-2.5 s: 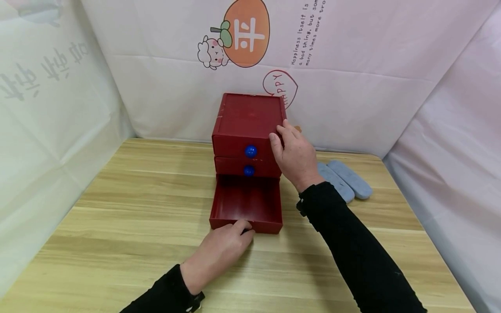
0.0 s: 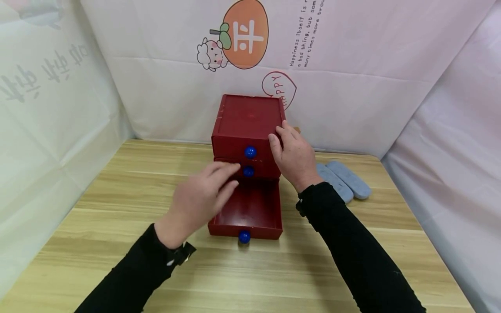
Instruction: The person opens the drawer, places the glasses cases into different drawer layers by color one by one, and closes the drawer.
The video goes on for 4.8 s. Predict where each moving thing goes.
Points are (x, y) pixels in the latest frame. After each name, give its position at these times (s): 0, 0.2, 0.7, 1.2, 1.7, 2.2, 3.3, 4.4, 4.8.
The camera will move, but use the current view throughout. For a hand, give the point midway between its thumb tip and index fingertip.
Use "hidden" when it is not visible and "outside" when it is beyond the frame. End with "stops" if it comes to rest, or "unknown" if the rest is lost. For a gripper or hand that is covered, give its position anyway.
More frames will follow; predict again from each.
gray-blue glasses case: (334, 183) (334, 183) (334, 183) (334, 183) (334, 183) (334, 183) (323, 180) (318, 189) (312, 188)
left hand: (244, 176) (230, 152) (220, 126) (225, 125) stops

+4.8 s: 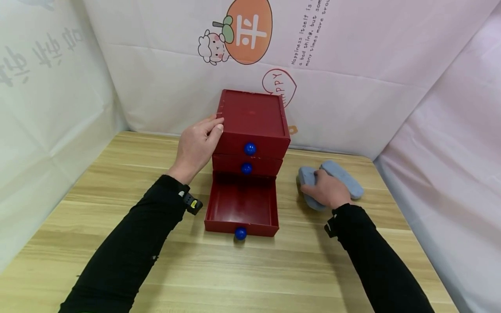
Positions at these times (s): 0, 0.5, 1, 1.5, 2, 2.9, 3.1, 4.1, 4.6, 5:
gray-blue glasses case: (312, 188) (308, 186) (304, 194) (289, 200) (267, 198) (260, 197) stops
right hand: (315, 179) (310, 178) (304, 186) (287, 192) (267, 191) (263, 193) (261, 194) (257, 196) stops

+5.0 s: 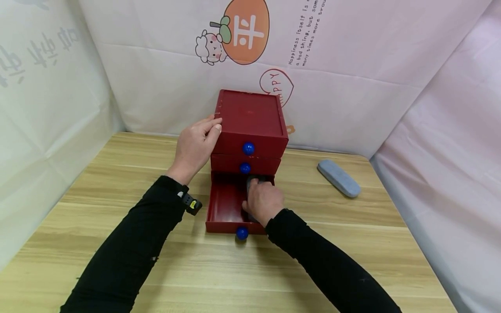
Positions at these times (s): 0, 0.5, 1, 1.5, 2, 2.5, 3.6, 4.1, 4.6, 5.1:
right hand: (254, 193) (253, 196) (252, 196) (255, 194) (281, 189) (328, 180) (338, 175) (340, 177) stops

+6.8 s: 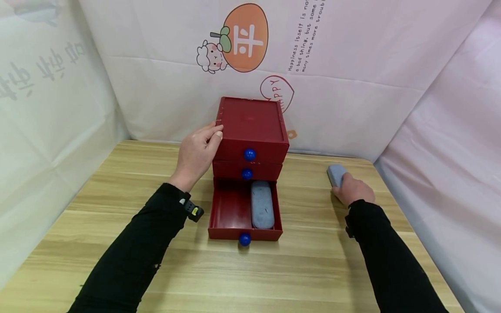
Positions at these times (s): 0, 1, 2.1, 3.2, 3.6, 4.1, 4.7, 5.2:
gray-blue glasses case: (342, 183) (335, 177) (324, 171) (310, 194) (299, 202) (275, 203) (252, 203) (244, 204)
right hand: (345, 183) (338, 174) (325, 167) (312, 192) (300, 200) (278, 201) (256, 199) (248, 202)

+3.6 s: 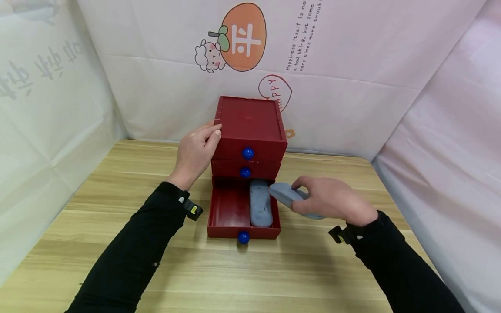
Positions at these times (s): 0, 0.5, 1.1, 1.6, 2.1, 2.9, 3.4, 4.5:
gray-blue glasses case: (297, 200) (273, 201) (251, 202) (243, 203) (240, 203) (236, 203) stops
right hand: (298, 198) (276, 200) (254, 198) (246, 200) (244, 203) (240, 205) (233, 205) (229, 207)

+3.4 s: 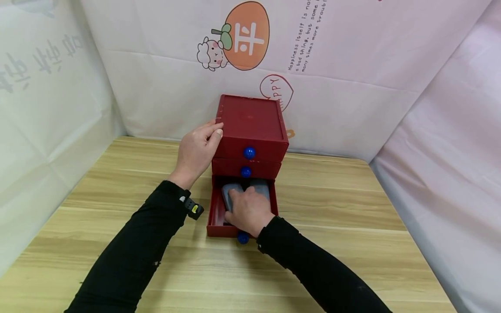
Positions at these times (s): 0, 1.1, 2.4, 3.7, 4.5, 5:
right hand: (233, 204) (229, 206) (238, 199) (235, 226) (242, 237) (245, 238)

